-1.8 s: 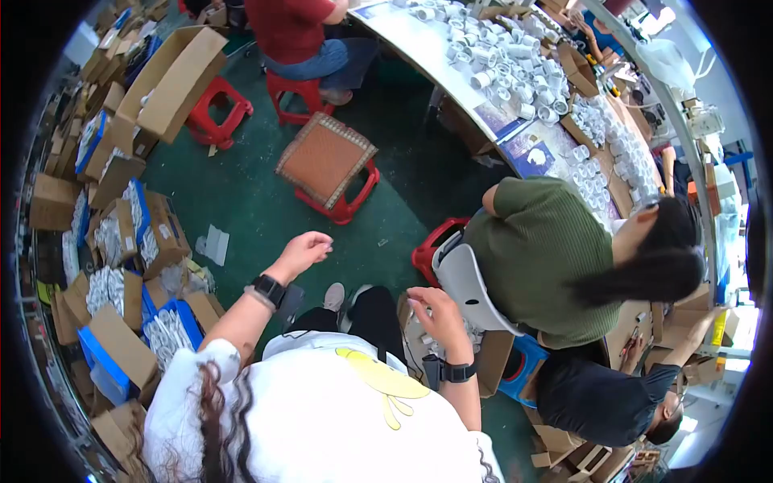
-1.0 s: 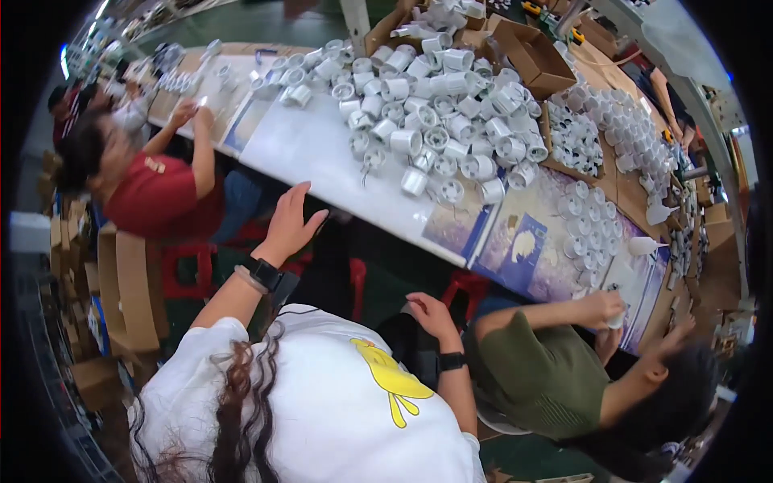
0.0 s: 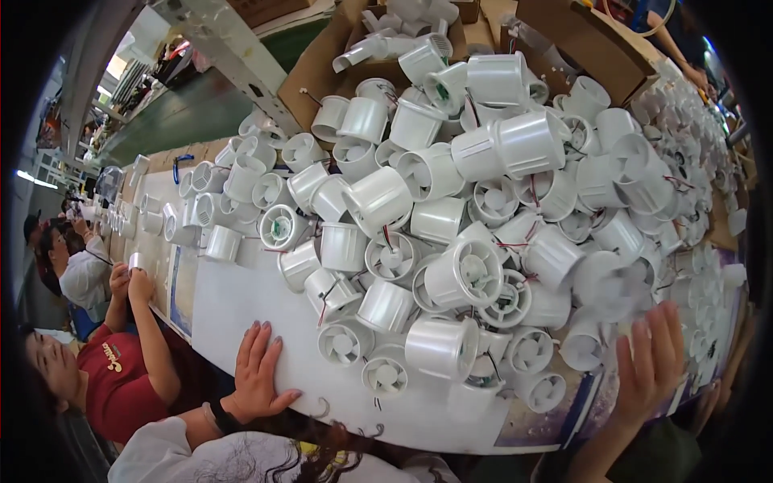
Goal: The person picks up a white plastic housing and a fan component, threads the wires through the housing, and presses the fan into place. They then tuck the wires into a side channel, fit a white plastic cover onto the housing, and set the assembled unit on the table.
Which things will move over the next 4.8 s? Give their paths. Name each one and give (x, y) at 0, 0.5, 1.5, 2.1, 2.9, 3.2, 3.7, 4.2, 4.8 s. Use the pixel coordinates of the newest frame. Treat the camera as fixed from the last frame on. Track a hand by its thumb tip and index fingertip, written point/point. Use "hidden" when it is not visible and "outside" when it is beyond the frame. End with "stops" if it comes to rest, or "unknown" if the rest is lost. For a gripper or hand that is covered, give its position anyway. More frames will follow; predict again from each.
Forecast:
white plastic housing with grille and handle: (178, 228) (178, 228) (178, 228) (187, 215) (267, 383) (293, 403) (295, 375) (239, 345) (306, 360)
left hand: (300, 391)/(277, 342) (307, 385)/(286, 337) (311, 371)/(290, 332) (187, 212)/(170, 195) (217, 354)/(266, 354) (253, 345)/(318, 359) (251, 362)/(289, 354) (224, 353)/(245, 320) (266, 331)/(325, 353)
right hand: (648, 346)/(653, 319) (680, 290)/(684, 276) (388, 383)/(389, 372) outside/(419, 473) (281, 439)/(254, 401) (297, 424)/(261, 420) (344, 438)/(336, 442) (466, 363)/(473, 343) (456, 351)/(462, 320)

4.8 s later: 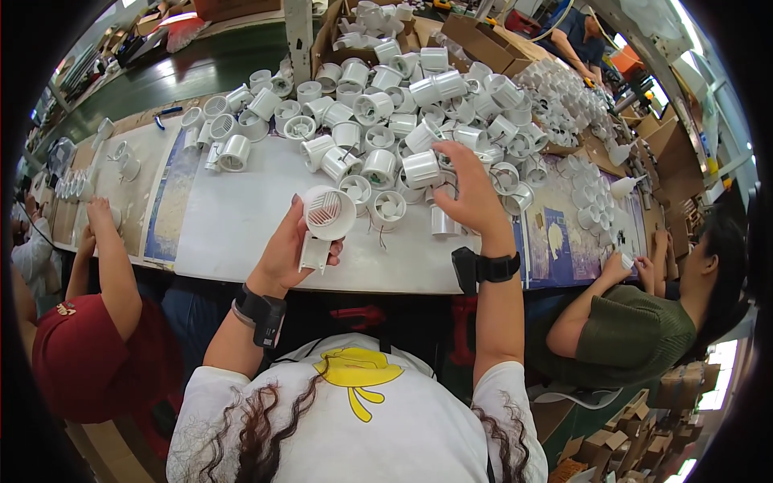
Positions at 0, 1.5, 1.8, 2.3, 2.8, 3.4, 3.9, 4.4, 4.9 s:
white plastic housing with grille and handle: (327, 216) (328, 189) (330, 197) (331, 213) (325, 229) (315, 215) (322, 209) (328, 202) (332, 204)
white cylindrical fan component with wires: (422, 169) (394, 187) (381, 207) hidden hidden (378, 240) hidden hidden hidden
left hand: (295, 193)/(343, 207) (357, 223)/(353, 195) (349, 231)/(350, 203) (337, 245)/(345, 216) (333, 255)/(337, 235) (322, 238)/(323, 216) (330, 231)/(322, 200) (328, 222)/(315, 192) (331, 227)/(323, 194)
right hand: (435, 185)/(439, 150) (380, 211)/(415, 175) (374, 227)/(395, 196) (364, 254)/(360, 237) (356, 256)/(353, 250) (377, 225)/(376, 220) (353, 233)/(353, 226) (350, 230)/(348, 221) (348, 228)/(340, 219)

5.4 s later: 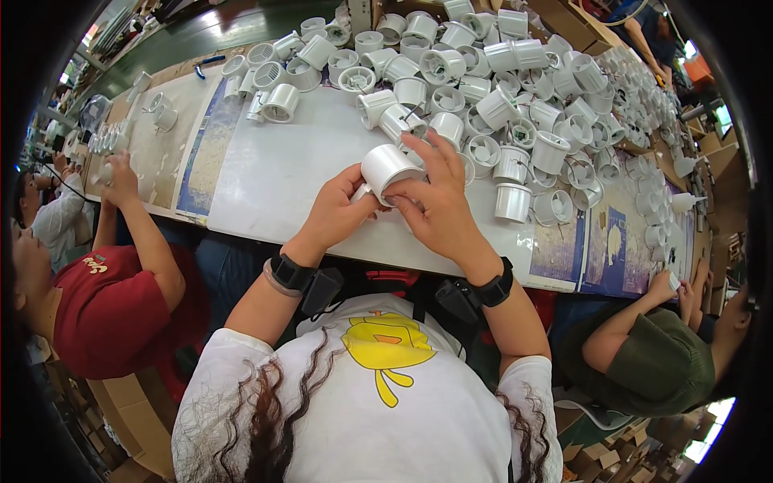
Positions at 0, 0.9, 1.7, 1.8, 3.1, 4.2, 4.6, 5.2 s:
white plastic housing with grille and handle: (391, 175) (394, 174) (386, 174) (386, 174) (386, 180) (384, 183) (375, 172) (387, 186)
white cylindrical fan component with wires: hidden (410, 224) (404, 215) (404, 215) (401, 227) (400, 228) (394, 210) (412, 184)
left hand: (378, 199)/(382, 169) (378, 200)/(383, 155) (373, 197)/(377, 154) (373, 196)/(377, 154) (376, 203)/(379, 162) (375, 205)/(380, 165) (360, 195)/(365, 155) (372, 200)/(377, 161)
right hand: (399, 201)/(392, 193) (402, 212)/(394, 196) (418, 222)/(405, 210) (420, 226)/(408, 213) (405, 206)/(398, 198) (398, 203)/(398, 191) (419, 215)/(426, 185) (419, 204)/(397, 154)

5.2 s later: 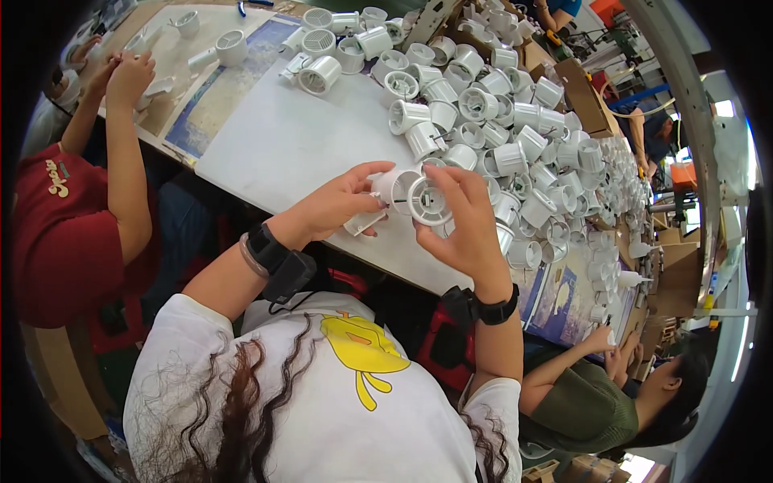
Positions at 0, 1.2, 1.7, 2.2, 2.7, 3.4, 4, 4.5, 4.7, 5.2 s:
white plastic housing with grille and handle: (396, 193) (383, 186) (379, 197) (414, 211) (426, 216) (423, 216) (407, 191) (403, 190) (401, 188) (406, 193)
white cylindrical fan component with wires: (431, 200) (399, 179) (388, 188) (433, 194) (443, 195) (436, 197) (419, 172) stops
left hand: (382, 202)/(392, 167) (359, 200)/(360, 191) (343, 209)/(346, 203) (390, 167)/(412, 145) (423, 173)/(441, 165) (427, 180)/(437, 160) (416, 180)/(419, 152) (416, 183)/(414, 152) (411, 178)/(412, 152) (414, 185)/(412, 158)
right hand: (428, 220)/(430, 169) (397, 201)/(383, 158) (386, 213)/(374, 170) (428, 236)/(417, 171) (469, 204)/(433, 171) (451, 196)/(428, 169) (441, 231)/(444, 212) (425, 227)/(432, 214) (427, 221)/(433, 214) (434, 204)/(434, 199)

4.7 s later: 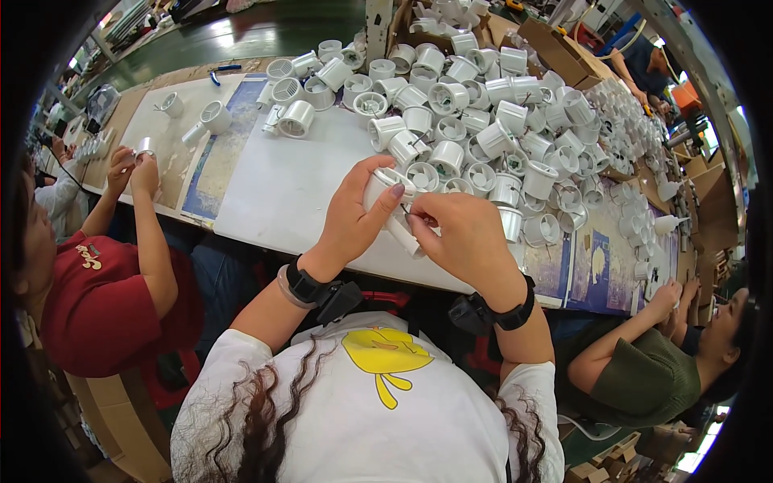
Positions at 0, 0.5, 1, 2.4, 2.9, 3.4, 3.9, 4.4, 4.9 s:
white plastic housing with grille and handle: (389, 200) (394, 204) (394, 221) (393, 231) (391, 229) (394, 231) (392, 235) (388, 220) (416, 226)
white cylindrical fan component with wires: (395, 181) (396, 183) (402, 200) hidden hidden hidden hidden hidden (421, 207)
left hand: (394, 188)/(389, 164) (397, 194)/(393, 169) (401, 242)/(403, 189) (411, 269)/(406, 202) (410, 266)/(401, 198) (413, 263)/(402, 202) (413, 267)/(400, 206) (407, 254)/(395, 188) (431, 254)/(400, 162)
right hand: (420, 224)/(423, 216) (420, 206)/(419, 202) (419, 213)/(421, 215) (417, 219)/(412, 211) (412, 213)/(404, 199) (417, 199)/(416, 192) (409, 221)/(405, 212) (437, 189)/(427, 184) (437, 186)/(405, 192)

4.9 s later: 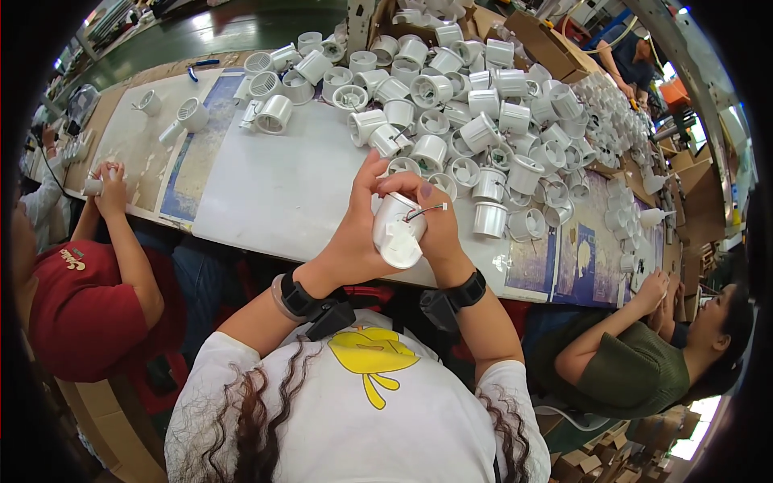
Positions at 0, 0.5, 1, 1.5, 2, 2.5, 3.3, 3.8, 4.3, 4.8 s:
white plastic housing with grille and handle: (399, 225) (395, 226) (394, 221) (391, 222) (392, 229) (391, 230) (382, 224) (388, 228) (394, 210) (392, 179)
white cylindrical fan component with wires: (403, 204) hidden hidden hidden hidden hidden hidden hidden hidden (412, 175)
left hand: (414, 252)/(381, 158) (408, 245)/(384, 159) (413, 246)/(387, 166) (405, 246)/(396, 186) (404, 247)/(396, 202) (404, 248)/(400, 201) (405, 257)/(382, 190) (417, 246)/(388, 196) (374, 191)/(390, 180) (361, 185)/(385, 149)
right hand: (419, 183)/(386, 189) (397, 189)/(380, 190) (393, 185)/(377, 189) (408, 197)/(404, 191) (405, 188)/(399, 187) (402, 208)/(400, 196) (401, 197)/(396, 185) (411, 204)/(394, 196) (421, 188)/(407, 180) (393, 210)/(408, 152)

